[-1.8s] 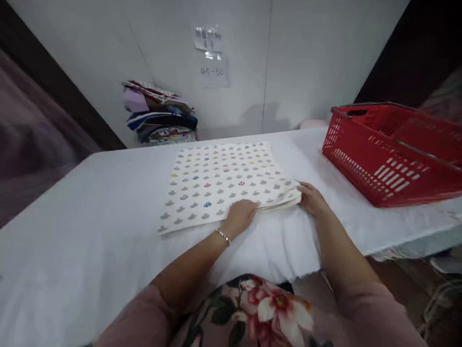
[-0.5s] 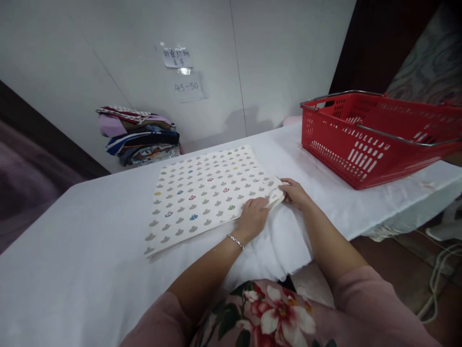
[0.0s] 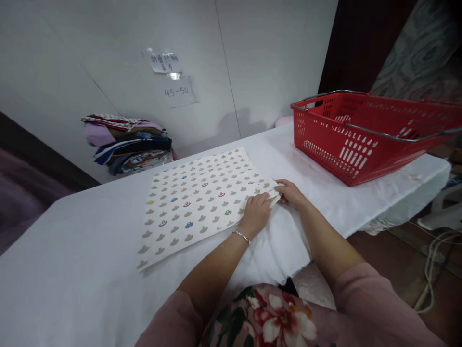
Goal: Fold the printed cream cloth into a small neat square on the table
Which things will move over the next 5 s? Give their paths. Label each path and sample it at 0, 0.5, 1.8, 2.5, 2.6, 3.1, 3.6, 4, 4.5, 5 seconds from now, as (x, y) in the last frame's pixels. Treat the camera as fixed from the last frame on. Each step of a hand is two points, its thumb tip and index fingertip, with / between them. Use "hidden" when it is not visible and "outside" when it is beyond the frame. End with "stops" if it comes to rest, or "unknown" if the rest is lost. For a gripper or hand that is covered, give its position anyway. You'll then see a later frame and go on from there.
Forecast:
left hand: (269, 208)/(274, 202) (271, 202)/(272, 195) (243, 214)/(250, 210) (241, 220)/(243, 210) (246, 222)/(244, 210) (251, 218)/(251, 210) (251, 212)/(255, 202) (252, 211)/(258, 210) (255, 206)/(255, 214) (238, 197)/(240, 202)

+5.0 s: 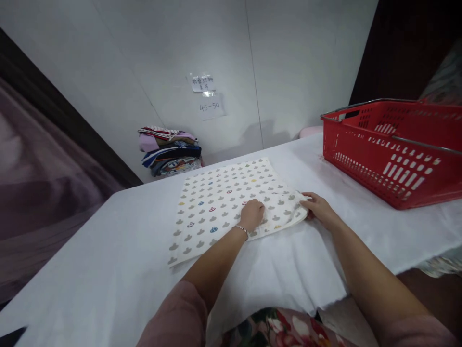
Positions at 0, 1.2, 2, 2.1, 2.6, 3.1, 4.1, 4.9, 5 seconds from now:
left hand: (262, 207)/(263, 212) (272, 175)/(273, 173) (275, 170)/(266, 166) (275, 169)/(265, 165) (269, 175)/(265, 173) (266, 235)/(272, 223) (265, 224)/(269, 226) stops

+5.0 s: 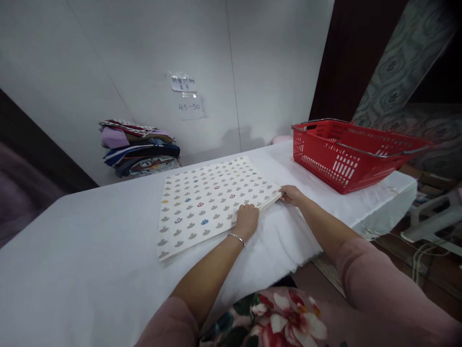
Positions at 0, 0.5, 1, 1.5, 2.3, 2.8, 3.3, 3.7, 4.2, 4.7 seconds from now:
left hand: (253, 215)/(257, 215) (251, 215)/(256, 214) (252, 214)/(256, 216) (251, 208)/(253, 210) (259, 218)/(258, 215) (255, 215)/(257, 216) (256, 217)/(258, 218) (257, 217)/(259, 218) (255, 216)/(253, 219) (235, 201)/(235, 196)
right hand: (277, 191)/(279, 191) (275, 201)/(272, 194) (269, 206)/(263, 203) (262, 212)/(260, 215) (265, 215)/(260, 215) (278, 204)/(268, 198) (281, 204)/(275, 202) (266, 215)/(259, 212) (261, 217)/(260, 218) (261, 216)/(259, 218)

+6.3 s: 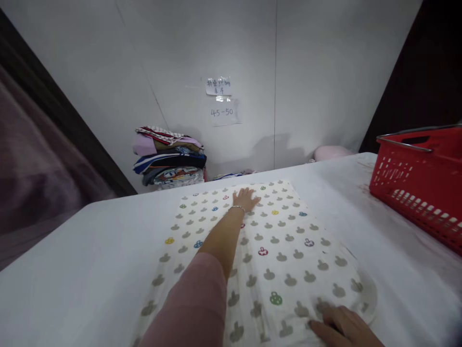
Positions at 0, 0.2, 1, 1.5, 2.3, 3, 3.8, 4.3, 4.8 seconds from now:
left hand: (260, 199)/(255, 192) (278, 208)/(272, 199) (265, 223)/(263, 210) (149, 267)/(145, 256) outside/(255, 332) outside/(252, 323) (272, 345)/(280, 333) (283, 345)/(283, 331) (283, 344)/(288, 338)

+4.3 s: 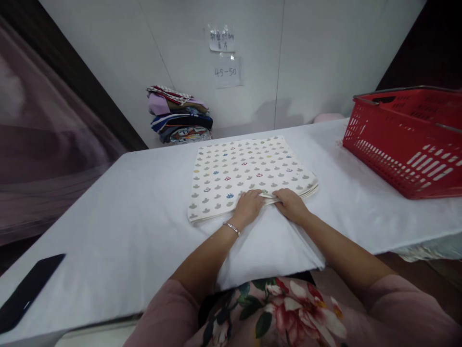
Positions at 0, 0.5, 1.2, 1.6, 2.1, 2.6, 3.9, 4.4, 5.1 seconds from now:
left hand: (264, 203)/(265, 201) (264, 201)/(267, 202) (266, 204)/(267, 206) (267, 205)/(268, 203) (272, 203)/(270, 205) (254, 202)/(259, 200) (253, 205)/(256, 206) (251, 206)/(256, 204) (247, 203)/(253, 204)

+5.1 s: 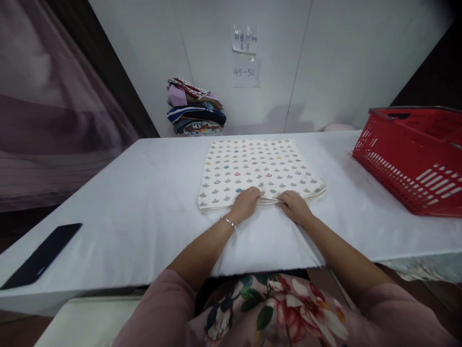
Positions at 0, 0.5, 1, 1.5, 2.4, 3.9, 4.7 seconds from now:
left hand: (255, 198)/(261, 200) (264, 203)/(264, 204) (261, 202)/(264, 203) (259, 205)/(263, 205) (257, 198)/(264, 193) (261, 200)/(263, 201) (232, 207)/(235, 208)

